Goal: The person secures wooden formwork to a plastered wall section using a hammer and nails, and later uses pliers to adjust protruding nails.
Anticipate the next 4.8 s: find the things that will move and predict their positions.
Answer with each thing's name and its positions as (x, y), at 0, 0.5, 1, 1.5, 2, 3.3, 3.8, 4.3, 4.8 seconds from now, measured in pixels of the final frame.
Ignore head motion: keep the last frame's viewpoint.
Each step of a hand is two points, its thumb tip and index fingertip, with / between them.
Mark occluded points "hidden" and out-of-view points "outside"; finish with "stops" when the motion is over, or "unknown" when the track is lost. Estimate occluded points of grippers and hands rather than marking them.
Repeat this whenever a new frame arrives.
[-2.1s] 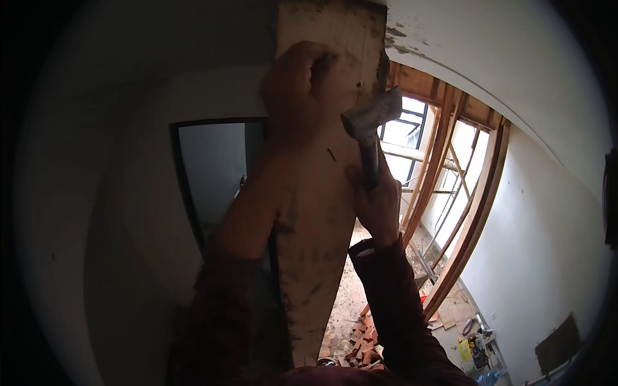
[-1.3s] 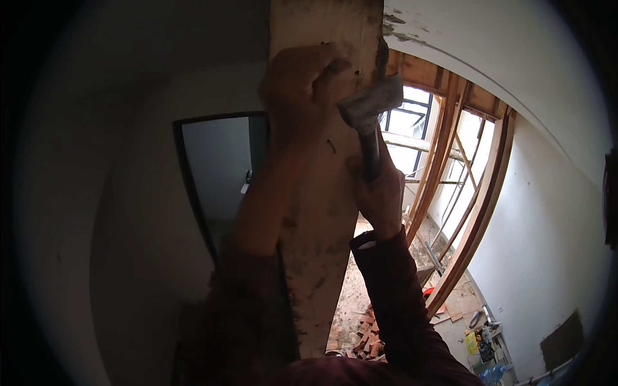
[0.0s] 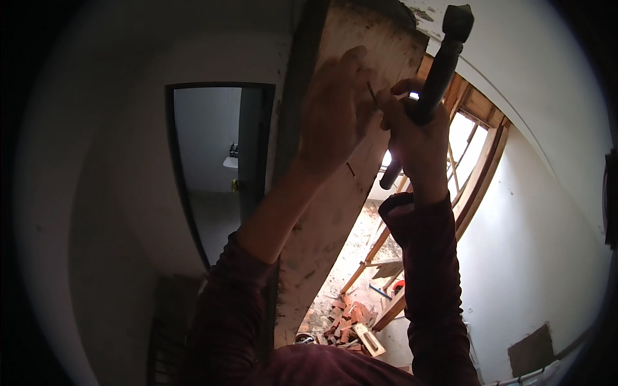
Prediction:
hatchet-style hammer with dark handle: (437, 79) (429, 65) (382, 63) (324, 76) (398, 64) (319, 115) (314, 73) (417, 77) (376, 209)
dark steel nail: (372, 92) (373, 84) (372, 82) stops
left hand: (373, 96)/(375, 72) (371, 98)/(352, 52) (373, 103)/(349, 50) (366, 110)/(351, 56) (373, 107)/(347, 54) (380, 101)/(372, 65) (378, 100)/(367, 67) (370, 90)/(371, 84) (335, 76)/(338, 82)
right hand: (382, 97)/(393, 94) (388, 94)/(381, 90) (369, 99)/(366, 92) (365, 88)/(369, 76) (384, 98)/(389, 85) (370, 103)/(370, 89) (376, 82)/(367, 67) (406, 106)/(411, 91) (345, 216)/(356, 208)

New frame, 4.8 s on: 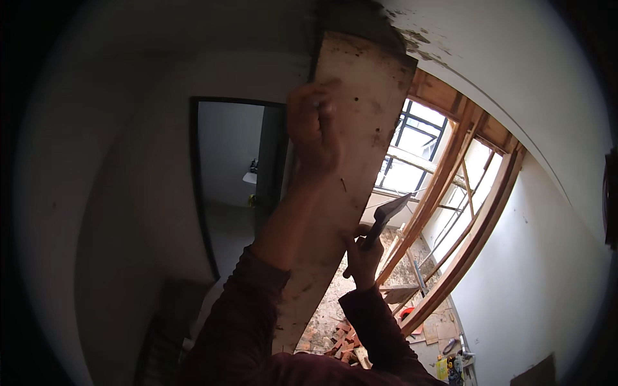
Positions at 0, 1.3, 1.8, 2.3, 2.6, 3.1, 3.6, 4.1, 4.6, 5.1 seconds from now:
hatchet-style hammer with dark handle: (376, 230) (400, 201) (408, 207) (400, 200) (399, 201) (392, 198) (402, 224) (478, 152) (433, 73) (423, 71)
left hand: (328, 101)/(333, 106) (309, 173)/(301, 147) (312, 178)/(306, 147) (310, 168)/(298, 143) (327, 178)/(333, 147) (376, 143)/(388, 117) (378, 140)/(390, 117) (380, 129)/(387, 108) (383, 133)/(384, 108) (382, 137)/(384, 114)
right hand: (346, 234)/(357, 227) (367, 210)/(366, 214) (375, 210)/(372, 215) (368, 207)/(366, 213) (366, 207)/(365, 214) (358, 206)/(360, 214) (372, 227)/(373, 212) (476, 157)/(456, 156) (430, 86)/(437, 84) (428, 90)/(435, 88)

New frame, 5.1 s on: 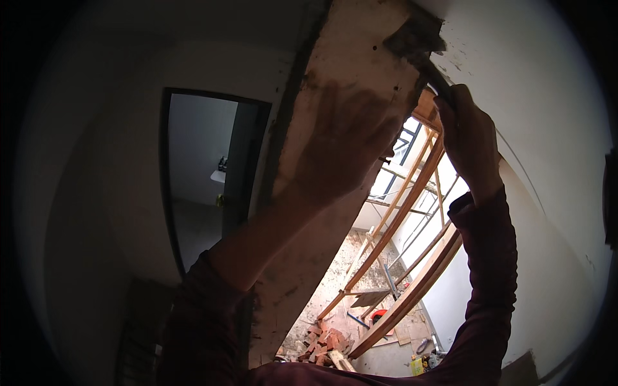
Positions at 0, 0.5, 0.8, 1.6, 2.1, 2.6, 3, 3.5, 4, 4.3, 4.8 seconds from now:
hatchet-style hammer with dark handle: (437, 82) (456, 73) (429, 74) (430, 73) (422, 71) (422, 71) (422, 75) (421, 82) (419, 77) (479, 98) (428, 87)
dark steel nail: hidden hidden hidden hidden (304, 119) (329, 115) (351, 112) (363, 86) (375, 82) (377, 88) (387, 87)
left hand: (386, 149)/(392, 124) (381, 145)/(391, 125) (374, 142)/(387, 121) (376, 137)/(385, 117) (322, 112)/(328, 98) (370, 100)/(358, 91) (362, 128)/(359, 118) (362, 94)/(362, 92) (360, 92)/(373, 88) (361, 94)/(375, 87) (364, 101)/(378, 89)
right hand: (440, 103)/(447, 102) (445, 93)/(451, 86) (434, 90)/(445, 88) (430, 86)/(438, 84) (425, 87)/(422, 73) (426, 91)/(427, 82) (418, 101)/(428, 103) (427, 101)/(437, 101) (434, 105)/(432, 93) (461, 96)/(467, 94) (429, 108)/(434, 108)

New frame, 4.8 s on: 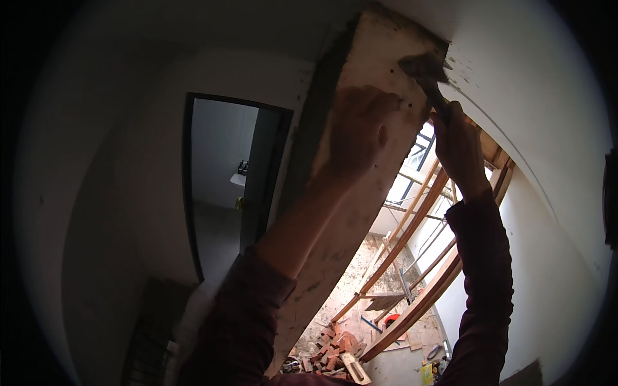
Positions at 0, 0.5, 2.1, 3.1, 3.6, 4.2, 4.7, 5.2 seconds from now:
hatchet-style hammer with dark handle: (437, 100) (458, 120) (477, 146) (502, 132) (491, 128) (492, 127) (499, 134) (513, 157)
dark steel nail: (402, 103) (395, 102) (387, 103) (394, 95) (400, 95) (398, 97) (393, 100) (407, 104)
right hand: (438, 119)/(443, 119) (457, 122)/(442, 127) (468, 166)/(469, 160) (482, 155)/(478, 156) (471, 152)/(472, 157) (473, 157)/(473, 144) (472, 159)/(480, 152) (477, 164)/(473, 158)

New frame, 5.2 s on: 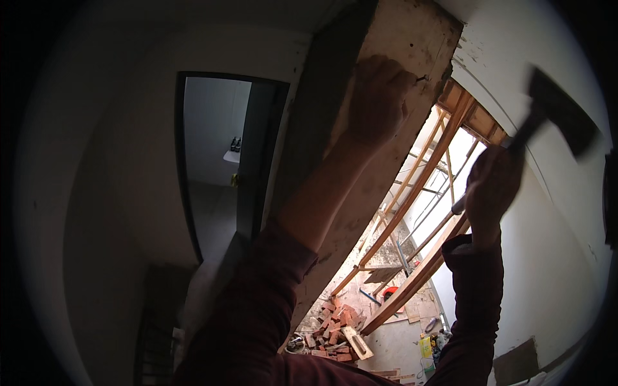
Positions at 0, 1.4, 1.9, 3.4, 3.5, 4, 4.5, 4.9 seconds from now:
hatchet-style hammer with dark handle: (521, 138) (492, 117) (537, 145) (470, 123) (430, 117) (447, 178) (426, 174) (429, 148)
dark steel nail: (420, 79) (403, 87) (403, 87) (403, 87) (403, 87) (403, 87) hidden hidden
left hand: (399, 92)/(409, 85) (406, 76)/(375, 27) (368, 65)/(340, 20) (366, 61)/(363, 21) (367, 59)/(363, 21) (385, 79)/(391, 36) (380, 106)/(416, 66) (379, 104)/(419, 64)
right hand: (488, 141)/(484, 136) (469, 137)/(466, 135) (496, 138)/(481, 149) (436, 137)/(441, 132) (428, 138)/(434, 132) (434, 194)/(428, 197) (418, 195)/(412, 191) (418, 170)/(412, 171)

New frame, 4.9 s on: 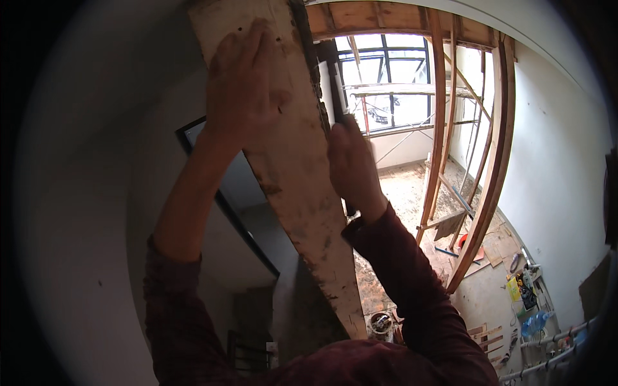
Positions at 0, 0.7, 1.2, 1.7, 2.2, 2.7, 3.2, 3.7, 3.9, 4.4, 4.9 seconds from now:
hatchet-style hammer with dark handle: (338, 96) (376, 81) (339, 101) (362, 92) (375, 105) (346, 125) (345, 132) (349, 72) (339, 70) (361, 38) (334, 61)
left hand: (276, 89)/(270, 34) (280, 91)/(282, 38) (267, 93)/(272, 36) (262, 99)/(266, 40) (264, 98)/(266, 38) (261, 103)/(264, 40) (265, 102)/(265, 40) (274, 102)/(277, 42) (276, 100)/(278, 42) (279, 95)/(281, 43) (284, 90)/(285, 40)
right hand: (334, 127)/(338, 128) (347, 114)/(345, 121) (345, 112)/(345, 127) (361, 121)/(359, 127) (357, 132)/(358, 133) (350, 140)/(348, 146) (348, 147)/(350, 151) (336, 107)/(339, 111) (336, 99)/(341, 105) (348, 71)/(347, 80) (339, 85)/(337, 85)

